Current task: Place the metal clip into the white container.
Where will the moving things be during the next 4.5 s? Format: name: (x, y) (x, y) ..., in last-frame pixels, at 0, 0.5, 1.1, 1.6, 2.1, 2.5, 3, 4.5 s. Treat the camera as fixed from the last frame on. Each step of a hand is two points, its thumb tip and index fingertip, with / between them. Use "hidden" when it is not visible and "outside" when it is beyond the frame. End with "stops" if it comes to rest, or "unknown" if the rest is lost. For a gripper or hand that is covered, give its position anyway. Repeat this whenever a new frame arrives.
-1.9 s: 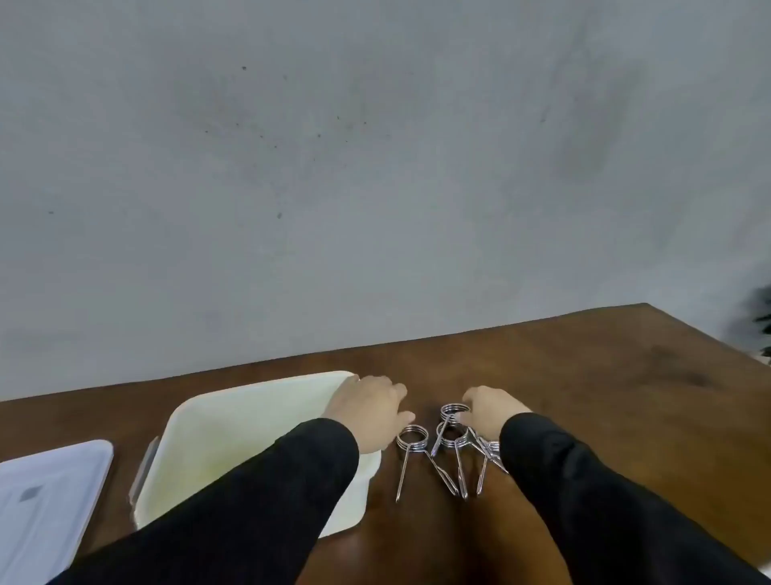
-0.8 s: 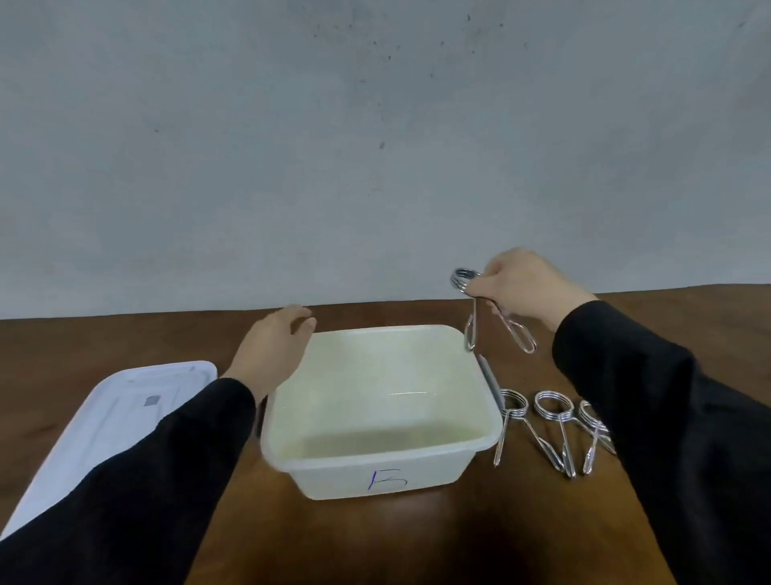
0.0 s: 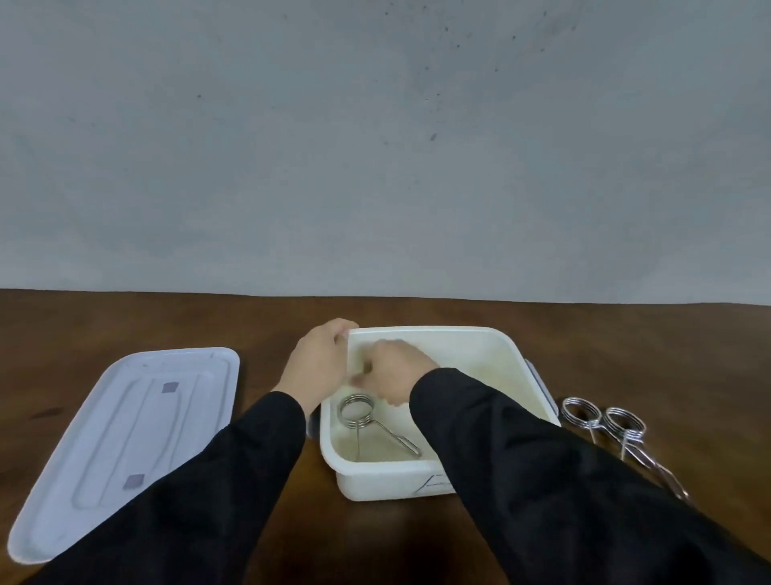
metal spring clip: (630, 439) (630, 439) (630, 439) (630, 439) (630, 439) (630, 439) (615, 437) (365, 411)
right hand: (356, 380)/(377, 386) (593, 409)/(602, 404) (580, 425)/(584, 427) (588, 414)/(588, 424) (591, 405)/(588, 414) (570, 399)/(586, 417) (603, 422)/(620, 437) (346, 405)/(361, 390)

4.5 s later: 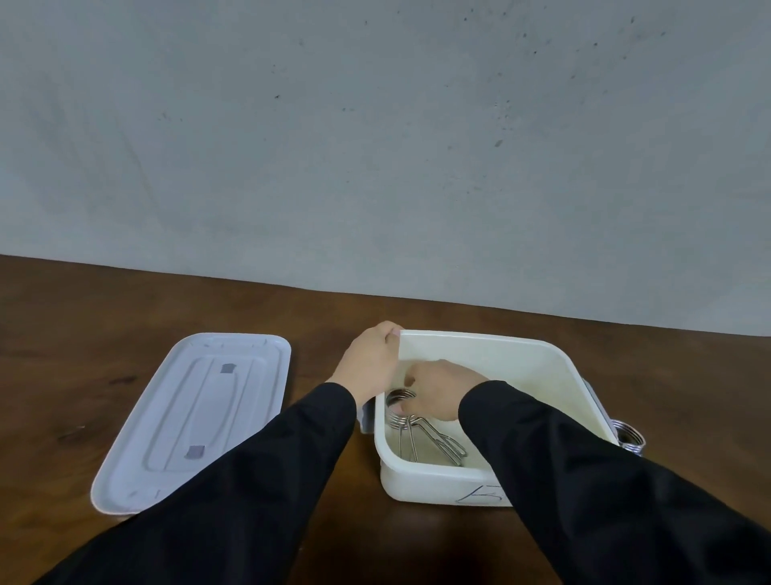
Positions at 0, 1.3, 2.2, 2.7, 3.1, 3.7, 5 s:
metal spring clip: (629, 441) (666, 423) (496, 427) (507, 428) stops
metal spring clip: (603, 450) (603, 450) (603, 450) (603, 450) (605, 450) (541, 363) hidden
left hand: (391, 328)/(403, 334) (393, 329)/(404, 334) (392, 326)/(403, 333) (394, 326)/(400, 332) (396, 327)/(406, 336) (392, 327)/(400, 336) (303, 422)/(287, 420)
right hand: (395, 404)/(408, 391) (650, 406)/(668, 431) (488, 410)/(504, 412) (597, 423)/(599, 418) (593, 447)/(608, 446) (528, 351)/(546, 359) (479, 412)/(521, 444)

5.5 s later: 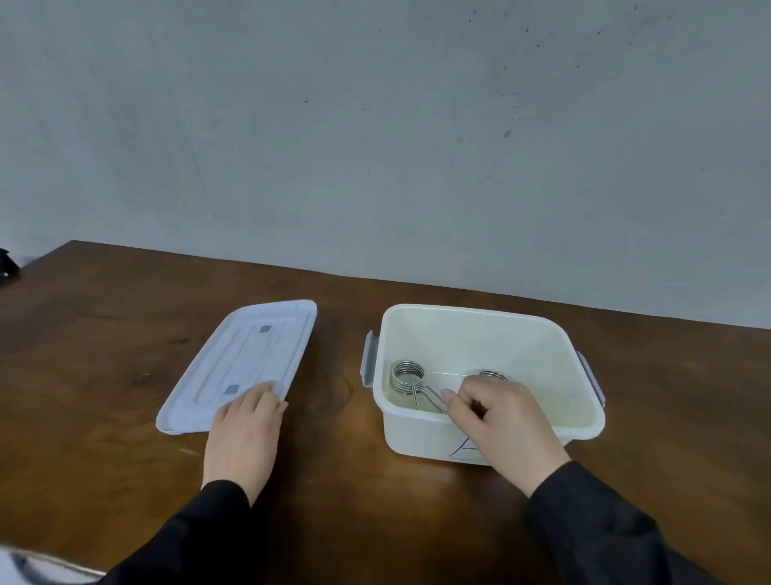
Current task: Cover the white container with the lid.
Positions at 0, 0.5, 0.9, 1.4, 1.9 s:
pale lavender plastic lid: (245, 361) (491, 283) (485, 346) (477, 365) (477, 367)
left hand: (280, 406)/(276, 397) (345, 182)/(358, 219) (409, 311)/(414, 317) (404, 333)/(418, 339) (415, 350)/(400, 347)
right hand: (446, 394)/(481, 421) (588, 284)/(622, 243) (590, 347)/(584, 331) (581, 369)/(573, 363) (574, 368)/(565, 375)

